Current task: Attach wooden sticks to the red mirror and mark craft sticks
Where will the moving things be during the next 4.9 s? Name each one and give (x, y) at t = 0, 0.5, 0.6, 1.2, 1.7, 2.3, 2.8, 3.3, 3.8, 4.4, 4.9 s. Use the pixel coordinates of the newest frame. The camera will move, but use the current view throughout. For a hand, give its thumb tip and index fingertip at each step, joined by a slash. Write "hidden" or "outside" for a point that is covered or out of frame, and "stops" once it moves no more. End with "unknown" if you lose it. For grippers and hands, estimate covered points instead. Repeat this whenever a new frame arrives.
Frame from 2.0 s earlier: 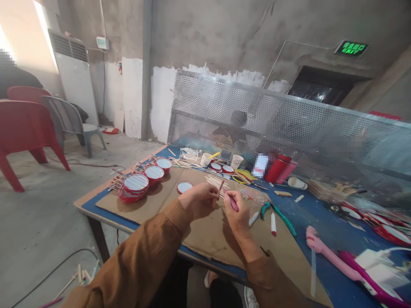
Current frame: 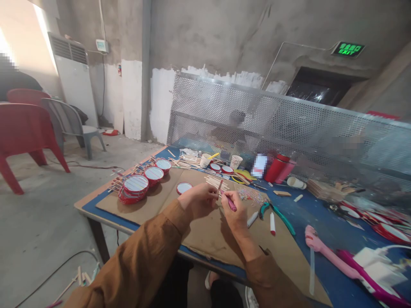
pink pen-like craft tool: (231, 204) (233, 204) (233, 203) (236, 202) (236, 201) (237, 201) (239, 201) (240, 201) (235, 204) (231, 204) (231, 204)
right hand: (224, 195)/(223, 197) (224, 195)/(224, 197) (225, 195)/(225, 196) (229, 193)/(228, 194) (230, 193)/(229, 195) (230, 192)/(231, 194) (232, 192)/(232, 195) (233, 192)/(233, 194) (227, 195)/(227, 198) (224, 196)/(222, 197) (223, 196)/(222, 198)

